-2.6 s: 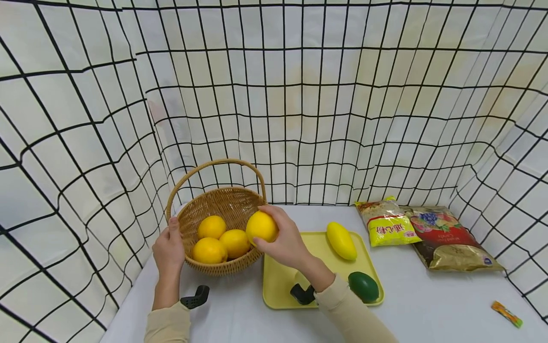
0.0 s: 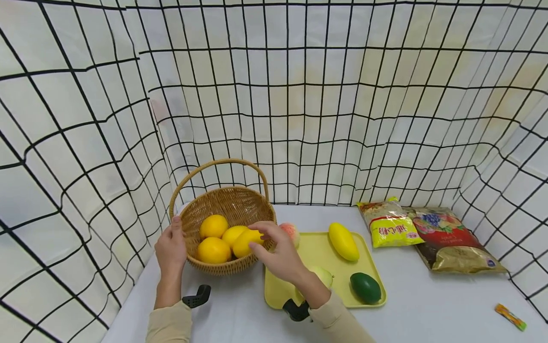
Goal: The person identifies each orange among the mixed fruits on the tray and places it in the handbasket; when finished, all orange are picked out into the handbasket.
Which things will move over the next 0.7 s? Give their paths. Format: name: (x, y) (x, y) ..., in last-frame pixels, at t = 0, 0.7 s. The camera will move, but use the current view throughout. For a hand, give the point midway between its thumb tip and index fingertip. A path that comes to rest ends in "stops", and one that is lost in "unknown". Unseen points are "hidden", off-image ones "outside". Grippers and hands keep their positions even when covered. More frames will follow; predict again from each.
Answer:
right hand: (239, 235) (269, 231)

